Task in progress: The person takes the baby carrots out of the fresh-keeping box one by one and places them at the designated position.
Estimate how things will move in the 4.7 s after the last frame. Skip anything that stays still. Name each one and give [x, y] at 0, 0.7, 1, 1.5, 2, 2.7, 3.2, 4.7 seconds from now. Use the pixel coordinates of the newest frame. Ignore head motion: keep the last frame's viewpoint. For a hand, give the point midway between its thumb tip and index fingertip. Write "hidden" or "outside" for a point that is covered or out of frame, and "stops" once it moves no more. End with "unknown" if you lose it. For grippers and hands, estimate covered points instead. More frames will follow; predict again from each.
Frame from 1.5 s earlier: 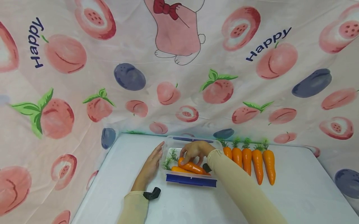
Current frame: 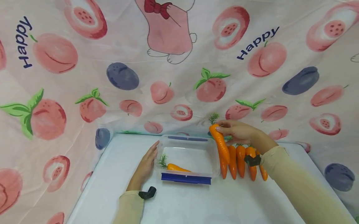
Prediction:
orange toy carrot with green leaves: [221, 142] [262, 142] [271, 145] [280, 149] [278, 154] [272, 160] [270, 161] [269, 163]
right hand: [216, 126] [254, 128] [264, 130] [274, 135] [278, 140] [274, 147] stops

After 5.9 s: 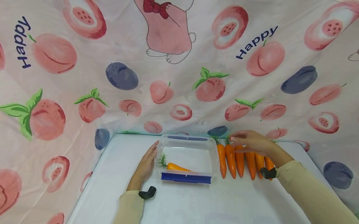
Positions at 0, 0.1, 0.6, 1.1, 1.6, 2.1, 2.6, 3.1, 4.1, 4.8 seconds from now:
yellow-orange toy carrot with green leaves: [178, 168] [178, 168] [178, 168] [178, 168] [178, 168] [178, 168] [178, 169] [179, 169] [186, 166] [213, 150]
right hand: [231, 139] [226, 139] [203, 140] [182, 152] [172, 158] [170, 162] [170, 164] [170, 165] [175, 164] [203, 141]

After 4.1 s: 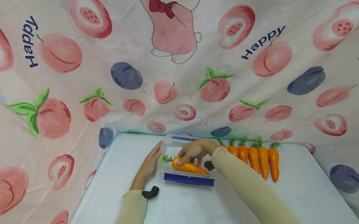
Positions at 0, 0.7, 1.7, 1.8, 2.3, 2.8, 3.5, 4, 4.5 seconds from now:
yellow-orange toy carrot with green leaves: [189, 167] [217, 151] [260, 165] [261, 166] [272, 170] [278, 172] [286, 167] stops
right hand: [179, 165] [207, 142] [254, 149] [257, 150] [268, 156] [278, 158] [289, 154] stops

